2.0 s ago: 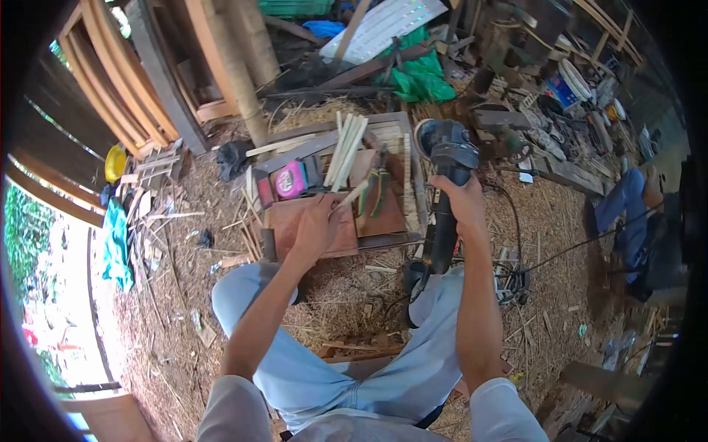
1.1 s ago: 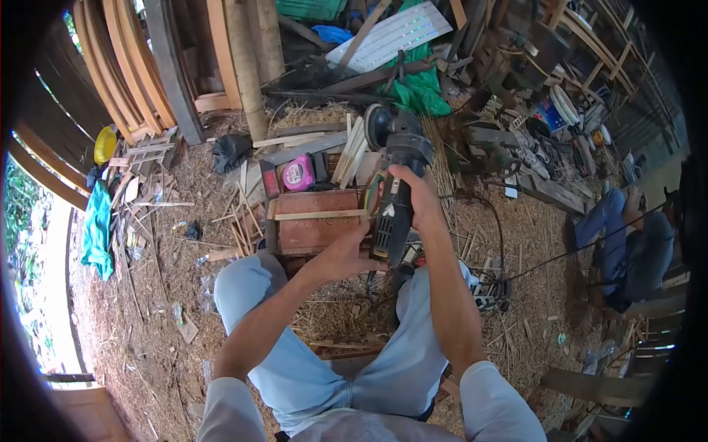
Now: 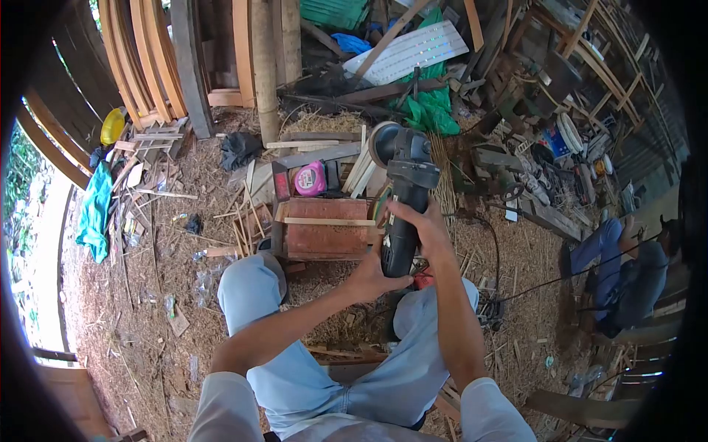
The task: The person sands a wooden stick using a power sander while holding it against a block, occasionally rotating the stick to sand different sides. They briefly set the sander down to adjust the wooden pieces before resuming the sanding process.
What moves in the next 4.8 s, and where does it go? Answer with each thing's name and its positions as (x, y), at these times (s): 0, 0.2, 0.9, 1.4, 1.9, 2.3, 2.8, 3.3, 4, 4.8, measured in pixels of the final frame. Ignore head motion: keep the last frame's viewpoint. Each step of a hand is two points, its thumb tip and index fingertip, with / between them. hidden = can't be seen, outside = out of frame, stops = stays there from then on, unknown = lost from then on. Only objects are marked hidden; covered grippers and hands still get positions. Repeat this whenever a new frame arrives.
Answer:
black angle grinder sander: (405, 197) (406, 199) (389, 240) (395, 247) (377, 249) (368, 254) (365, 256) (376, 255) (406, 243) (369, 250)
thin pale wooden stick: (329, 222) (329, 222) (327, 223) (320, 219) (320, 220) (317, 229) (315, 234) (323, 231) (318, 220) (313, 228)
left hand: (414, 281)/(391, 232) (410, 282)/(390, 228) (296, 223)/(298, 200) (295, 229)/(296, 205) (295, 231)/(296, 217) (297, 239)/(297, 228) (292, 249)/(296, 234) (295, 247)/(295, 237) (284, 245)/(281, 236) (292, 244)/(292, 232)
right hand: (392, 202)/(399, 192) (390, 208)/(393, 198) (373, 256)/(382, 237) (385, 248)/(389, 237) (362, 261)/(373, 240) (353, 262)/(365, 236) (348, 264)/(362, 234) (359, 263)/(374, 234) (389, 248)/(404, 228) (353, 261)/(365, 231)

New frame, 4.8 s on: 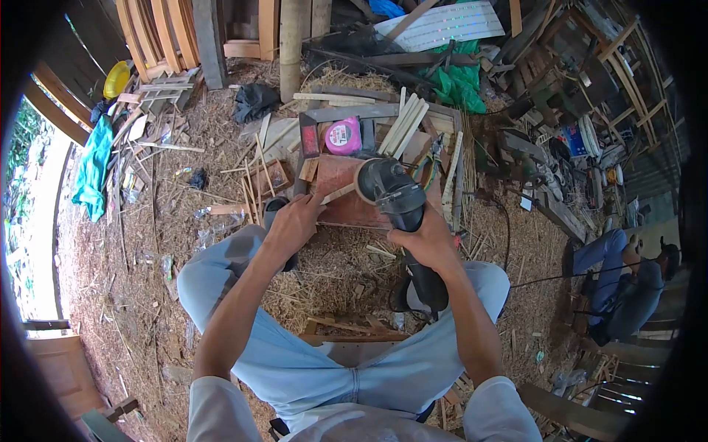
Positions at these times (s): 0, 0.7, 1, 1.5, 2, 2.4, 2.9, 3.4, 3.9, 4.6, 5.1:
black angle grinder sander: (408, 221) (440, 208) (401, 224) (422, 221) (443, 213) (401, 223) (420, 222) (439, 216) (468, 210) (462, 214) (408, 227)
thin pale wooden stick: (344, 190) (352, 191) (340, 196) (349, 196) (352, 191) (341, 195) (351, 194) (351, 194) (368, 195) (350, 198) (339, 202)
left hand: (319, 207)/(320, 193) (306, 212)/(313, 197) (311, 213)/(312, 203) (312, 211)/(315, 198) (311, 208)/(305, 202) (312, 206)/(309, 204) (315, 212)/(315, 200) (306, 210)/(304, 204) (325, 176)/(336, 152) (325, 210)/(331, 192) (317, 210)/(317, 212)
right hand: (391, 231)/(404, 200) (424, 210)/(435, 192) (386, 235)/(400, 195) (403, 227)/(412, 200) (428, 215)/(439, 192) (388, 233)/(401, 195) (401, 229)/(414, 198) (426, 218)/(437, 197) (455, 209)/(463, 195) (450, 213)/(462, 195) (392, 241)/(406, 202)

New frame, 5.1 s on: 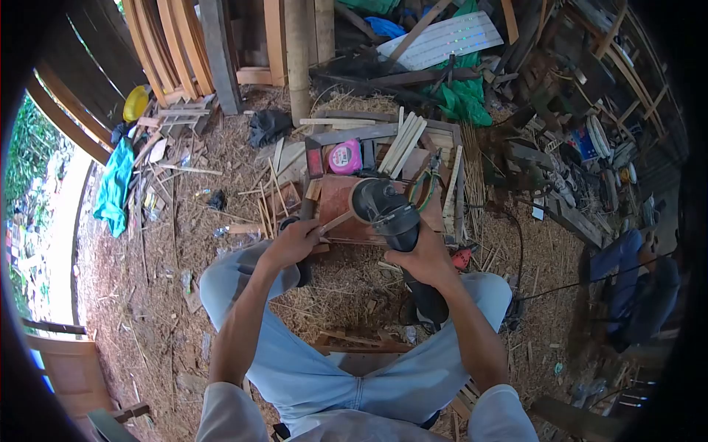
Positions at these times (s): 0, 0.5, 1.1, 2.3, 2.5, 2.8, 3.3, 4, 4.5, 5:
black angle grinder sander: (404, 239) (404, 239) (425, 227) (424, 235) (430, 232) (431, 230) (402, 238) (428, 231) (426, 230) (414, 234)
thin pale wooden stick: (342, 219) (343, 219) (344, 214) (346, 211) (346, 209) (349, 206) (344, 211) (356, 207) stops
left hand: (321, 226)/(322, 228) (320, 225)/(321, 232) (315, 226)/(316, 228) (314, 231)/(316, 218) (307, 226)/(312, 218) (320, 221)/(319, 215) (324, 222)/(324, 219) (316, 225)/(330, 213) stops
right hand: (388, 252)/(402, 216) (390, 251)/(405, 221) (409, 235)/(425, 208) (409, 243)/(422, 216) (416, 239)/(428, 214) (417, 239)/(430, 215) (389, 251)/(403, 215) (413, 238)/(427, 212) (411, 239)/(422, 211) (397, 241)/(411, 210)

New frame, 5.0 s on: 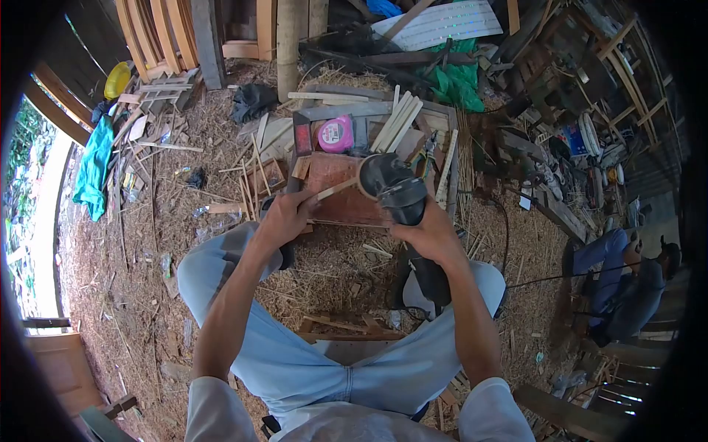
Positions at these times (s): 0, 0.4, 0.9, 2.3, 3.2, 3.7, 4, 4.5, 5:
black angle grinder sander: (409, 219) (432, 211) (462, 209) (400, 224) (395, 221) (422, 211) (434, 206) (394, 223) (410, 207)
thin pale wooden stick: (342, 186) (343, 187) (363, 183) (337, 194) (334, 192) (343, 188) (342, 186) (330, 190) (338, 184)
left hand: (314, 196)/(315, 193) (308, 199)/(309, 196) (365, 191)/(371, 172) (319, 204)/(317, 197) (310, 204)/(316, 190) (316, 205)/(319, 193) (309, 205)/(310, 194) (305, 207)/(312, 193) (312, 204)/(314, 196)
right hand: (392, 226)/(406, 193) (419, 215)/(429, 194) (449, 206)/(457, 192) (386, 235)/(399, 200) (382, 231)/(395, 194) (407, 219)/(417, 190) (419, 212)/(430, 192) (383, 235)/(391, 198) (392, 216)/(398, 192)

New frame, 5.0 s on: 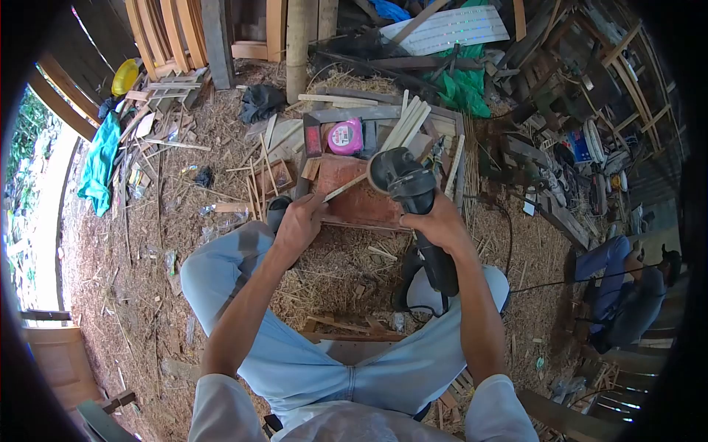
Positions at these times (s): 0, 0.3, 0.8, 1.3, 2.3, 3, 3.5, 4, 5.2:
black angle grinder sander: (418, 210) (434, 199) (461, 207) (467, 210) (494, 200) (495, 201) (495, 201) (477, 188) (423, 232)
thin pale wooden stick: (347, 186) (353, 182) (356, 192) (378, 176) (384, 154) (420, 147) stops
thin pale wooden stick: (337, 98) (337, 98) (337, 98) (337, 98) (337, 98) (337, 98) (337, 98) (342, 100) (342, 205)
left hand: (321, 205)/(324, 197) (315, 207)/(319, 194) (327, 202)/(334, 186) (362, 152)/(366, 149) (390, 135)/(381, 125) (423, 139)/(393, 116) (418, 139)/(412, 123) (333, 98)/(341, 91) (314, 224)/(317, 198)
right hand: (400, 218)/(406, 195) (419, 202)/(426, 186) (448, 208)/(456, 194) (453, 211)/(462, 194) (483, 196)/(492, 186) (486, 192)/(496, 186) (486, 194)/(496, 189) (464, 186)/(475, 179) (408, 241)/(421, 211)

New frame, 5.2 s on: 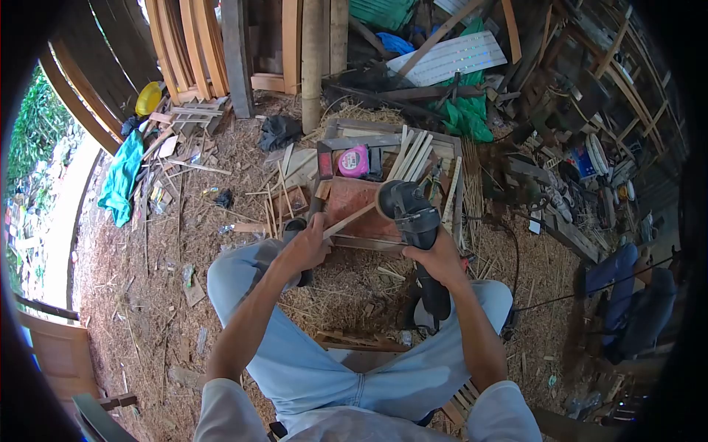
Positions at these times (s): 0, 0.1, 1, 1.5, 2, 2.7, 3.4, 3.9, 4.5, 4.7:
black angle grinder sander: (420, 241) (420, 242) (388, 246) (417, 234) (401, 240) (402, 242) (405, 237) (388, 246) (410, 234) (417, 231)
thin pale wooden stick: (350, 220) (348, 219) (335, 224) (345, 219) (331, 223) (335, 226) (340, 220) (333, 224) (343, 219) (340, 222)
left hand: (325, 236)/(328, 214) (328, 233)/(331, 215) (311, 244)/(317, 231) (314, 239)/(317, 231) (315, 235)/(316, 224) (316, 240)/(319, 229) (318, 238)/(318, 230) (310, 241)/(314, 233) (318, 237)/(316, 233) (308, 241)/(306, 236)
right hand: (407, 248)/(418, 223) (405, 248)/(418, 222) (372, 261)/(387, 231) (402, 241)/(417, 217) (388, 251)/(400, 223) (388, 253)/(400, 224) (390, 246)/(404, 215) (376, 260)/(386, 227) (396, 244)/(405, 217) (402, 240)/(414, 214)

